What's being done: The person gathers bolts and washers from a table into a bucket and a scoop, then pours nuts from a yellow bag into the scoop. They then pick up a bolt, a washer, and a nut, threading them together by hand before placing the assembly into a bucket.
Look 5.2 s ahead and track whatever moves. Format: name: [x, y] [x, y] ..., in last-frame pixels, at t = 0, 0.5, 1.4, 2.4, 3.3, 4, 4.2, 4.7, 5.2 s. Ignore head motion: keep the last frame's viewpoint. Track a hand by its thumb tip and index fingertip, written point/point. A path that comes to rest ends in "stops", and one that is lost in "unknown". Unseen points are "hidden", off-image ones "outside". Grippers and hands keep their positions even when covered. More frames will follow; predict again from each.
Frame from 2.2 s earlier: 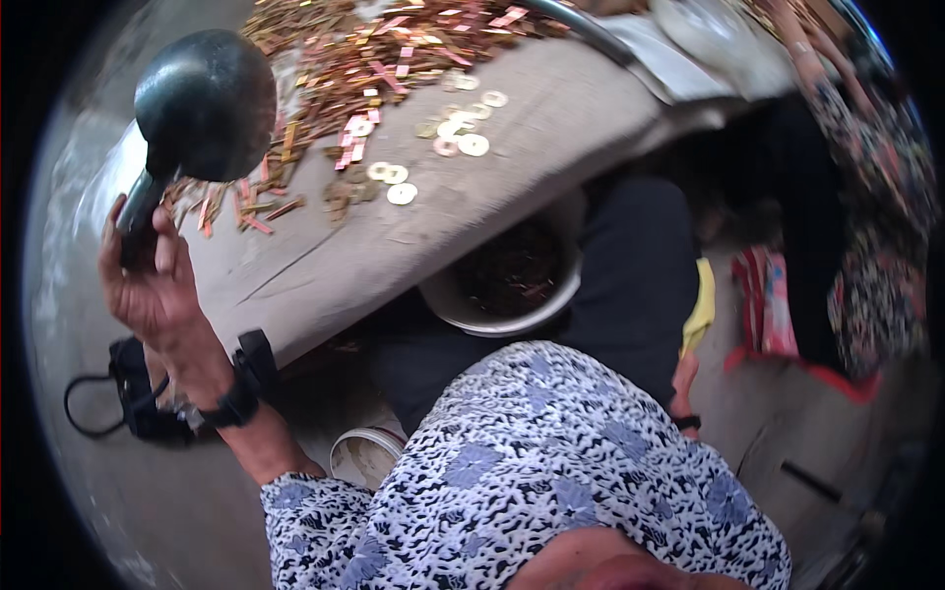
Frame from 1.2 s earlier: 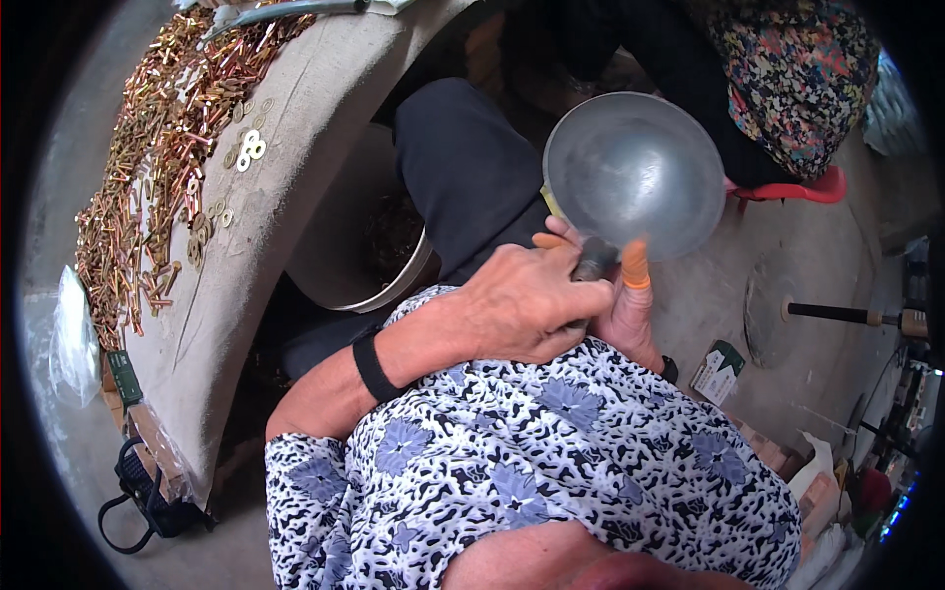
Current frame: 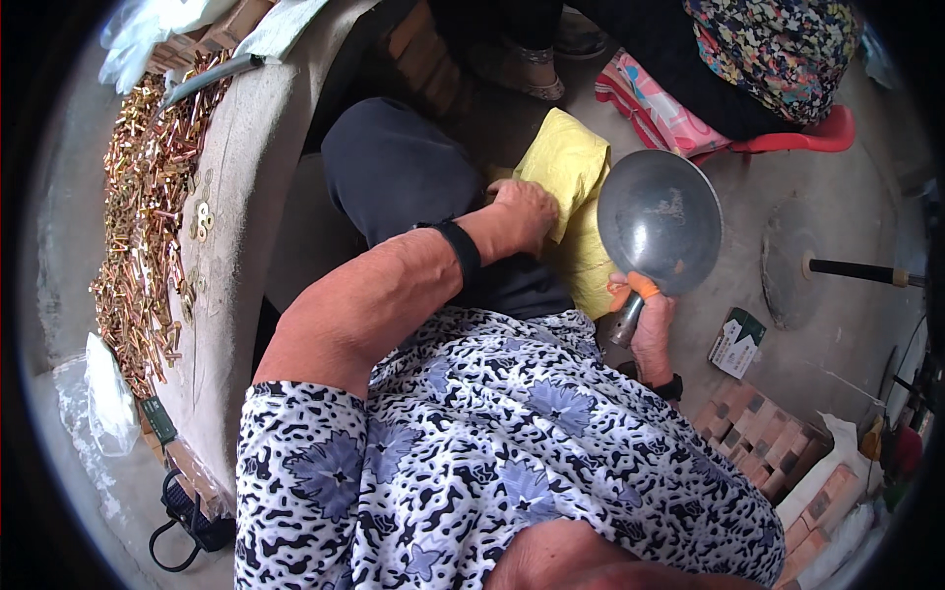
metal scoop: [659, 226] [646, 257] [624, 221] [584, 217] hidden hidden hidden hidden hidden
yellow woven bag: [570, 192] [553, 181] [567, 189] [621, 202] [623, 201] [629, 214] [629, 216] [611, 237] [609, 256]
left hand: [535, 229]/[532, 219] [528, 98]/[530, 98] [524, 186]/[509, 156] [569, 185]/[573, 183] [553, 150]/[556, 159] [571, 191]/[567, 176] [577, 225]/[561, 193] [516, 243]/[546, 199] [543, 216]/[553, 213]
right hand: [633, 276]/[626, 273] [627, 309]/[616, 308] [624, 272]/[634, 264] [585, 221]/[592, 200] [519, 193]/[525, 162] [546, 220]/[551, 196] [551, 222]/[555, 199] [548, 255]/[554, 235] [547, 269]/[552, 250]

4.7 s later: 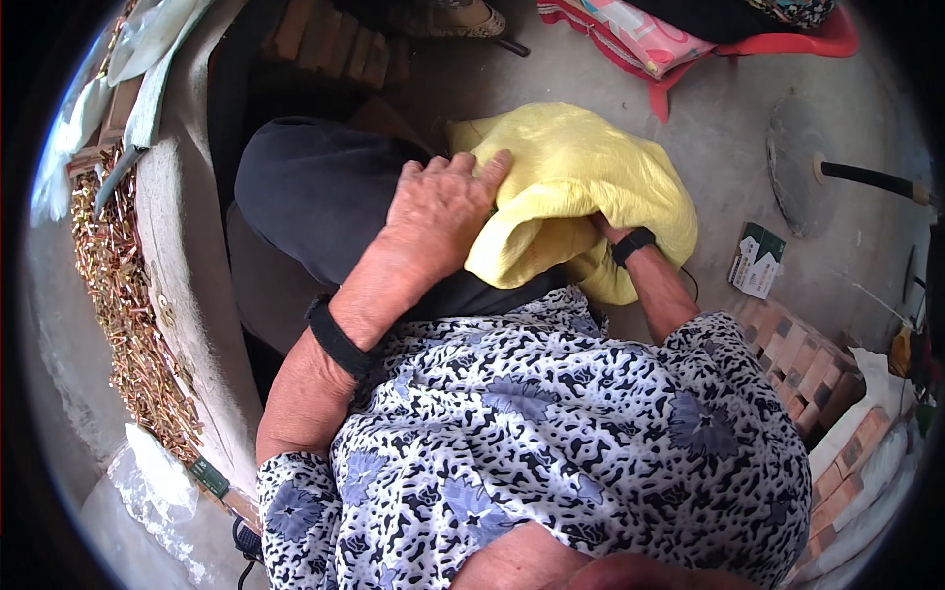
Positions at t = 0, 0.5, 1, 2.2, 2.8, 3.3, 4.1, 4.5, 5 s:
metal scoop: hidden hidden hidden hidden hidden [576, 221] [574, 201] [556, 205] [482, 184]
yellow woven bag: [583, 184] [587, 209] [575, 244] [508, 201] [482, 224] [502, 180] [552, 109] [498, 112] [541, 193]
left hand: [481, 213]/[501, 156] [502, 176]/[514, 168] [533, 180]/[540, 184] [547, 255]/[537, 254] [435, 159]/[433, 166] [419, 88]/[416, 88] [483, 54]/[438, 41] [469, 104]/[482, 127] [358, 116]/[398, 109]
right hand: [533, 205]/[534, 181] [534, 219]/[535, 198] [533, 228]/[534, 209] [504, 229]/[502, 217] [529, 233]/[528, 225] [596, 239]/[591, 256] [638, 288]/[622, 307] [638, 284]/[620, 304] [620, 241]/[600, 255]

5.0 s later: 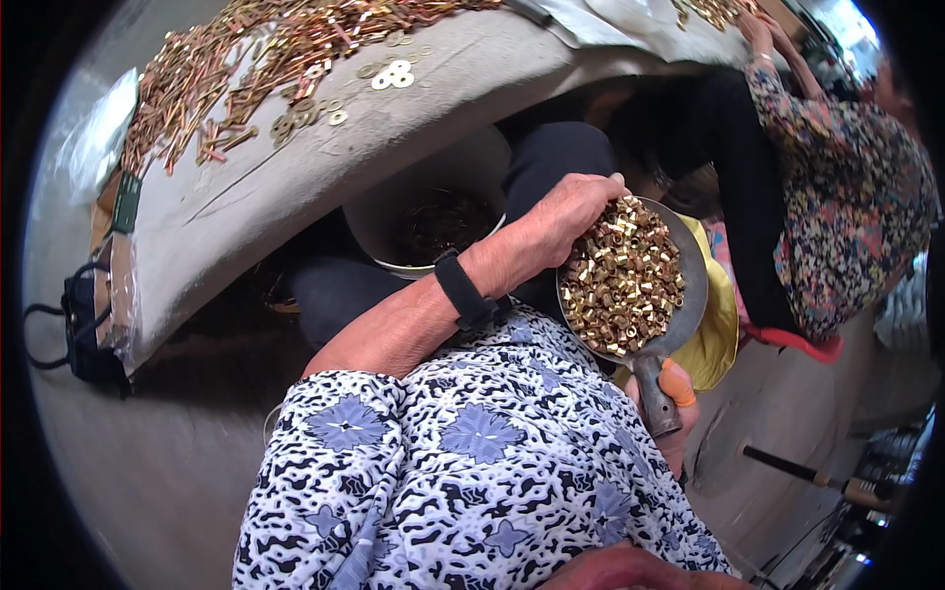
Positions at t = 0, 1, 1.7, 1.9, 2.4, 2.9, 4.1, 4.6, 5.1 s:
metal scoop: [632, 280] [438, 34] [440, 10] [435, 5] [529, 3] [415, 67] [281, 253] [324, 149] [569, 36]
white bucket with red label: hidden hidden [318, 473] [318, 473] [318, 473] [318, 473] [315, 466] [319, 463] [303, 423]
left hand: [624, 184]/[634, 204] outside [436, 98]/[398, 43] [437, 98]/[410, 45] [383, 70]/[365, 40] [288, 247]/[290, 235] [328, 488]/[335, 510] [350, 487]/[357, 487] [316, 465]/[320, 466]
right hand: [664, 368]/[639, 371] [467, 82]/[467, 95] [461, 90]/[493, 44] [473, 79]/[507, 25] [527, 56]/[544, 44] [495, 128]/[478, 112] [372, 309]/[363, 242] [443, 214]/[426, 185] [644, 96]/[614, 98]

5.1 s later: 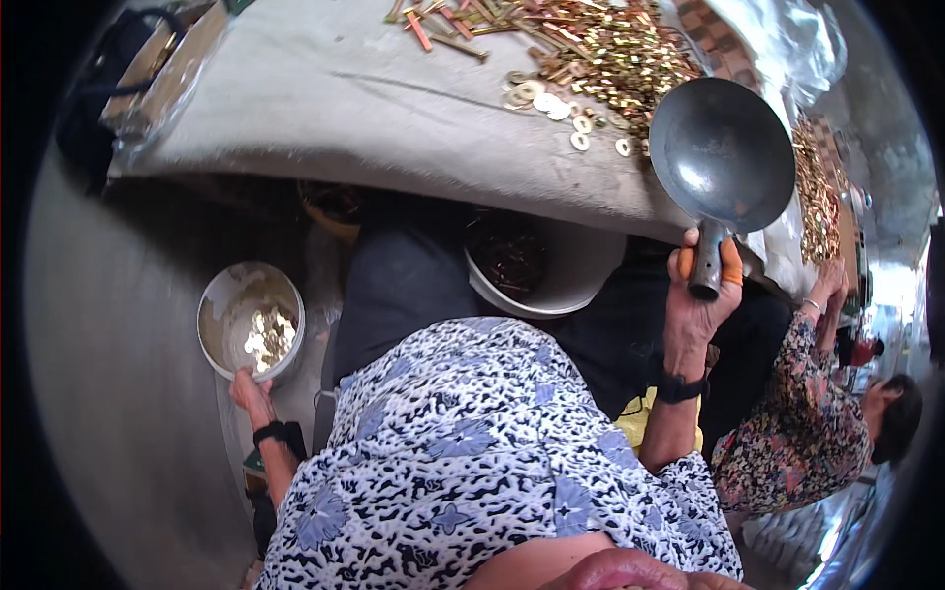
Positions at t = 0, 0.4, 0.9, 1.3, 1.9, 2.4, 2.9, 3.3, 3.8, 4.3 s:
metal scoop: [721, 159] [729, 161] [742, 152] stops
white bucket with red label: [251, 322] [262, 308] [255, 290] [264, 280] [269, 288] [280, 300] [344, 231] outside [768, 6] [796, 41]
left hand: [246, 367]/[248, 367] [244, 351]/[246, 352] [236, 335]/[238, 336] [240, 329]/[241, 329] [199, 358]/[225, 372] [258, 392]/[287, 354] [287, 371]/[264, 292] [291, 21]/[347, 43] outside outside
right hand: [732, 243]/[711, 227] [734, 210]/[718, 210] [719, 272]/[720, 254] [344, 347]/[330, 307] [330, 386]/[334, 360] [359, 422]/[366, 390] [500, 428]/[516, 356] [702, 23]/[657, 15] [703, 41]/[681, 15] [720, 50]/[698, 23]

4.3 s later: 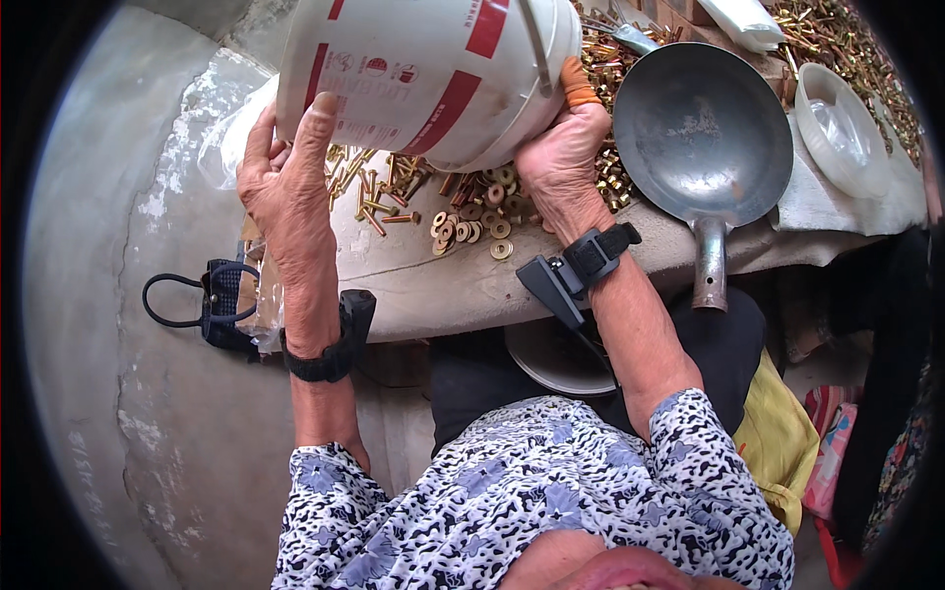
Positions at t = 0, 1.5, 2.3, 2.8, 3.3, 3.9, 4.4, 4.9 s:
white bucket with red label: [428, 71] [243, 276] [341, 379] [333, 387] [314, 387] [261, 357] [333, 189] [281, 261]
left hand: [327, 99]/[295, 95] [279, 402]/[272, 375] [404, 437]/[403, 416] [375, 451]/[383, 416] [376, 451]/[338, 427] [333, 429]/[290, 368] [264, 244]/[296, 182] [296, 305]/[312, 274]
right hand: [577, 55]/[543, 43] [379, 283]/[361, 266] [401, 448]/[411, 425] [405, 448]/[411, 426] [401, 446]/[376, 434] [362, 325]/[351, 298] [550, 104]/[503, 73] [411, 234]/[388, 192]

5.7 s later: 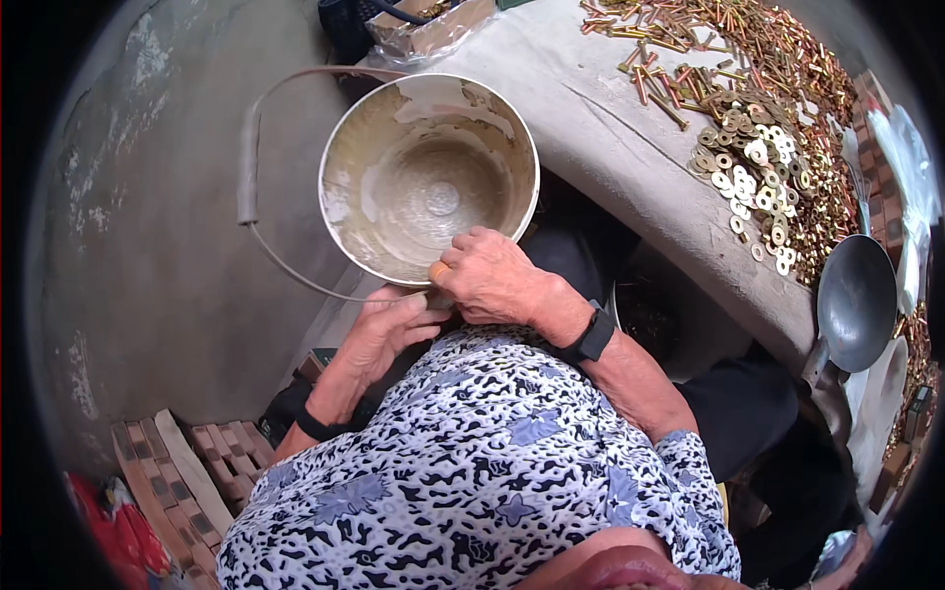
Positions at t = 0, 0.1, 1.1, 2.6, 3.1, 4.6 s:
metal scoop: [855, 305] [855, 305] [855, 305] [598, 158] [400, 179] hidden
white bucket with red label: [428, 183] [427, 187] [399, 225] [456, 235] stops
left hand: [431, 301]/[441, 283] [411, 293]/[425, 281] [389, 257]/[396, 255] [615, 235]/[620, 235] [400, 214]/[403, 214] [788, 251]/[774, 229]
right hand: [454, 296]/[455, 280] [457, 296]/[456, 282] [541, 226]/[549, 212] [589, 302]/[615, 258] [584, 318]/[590, 300] [836, 300]/[847, 310]

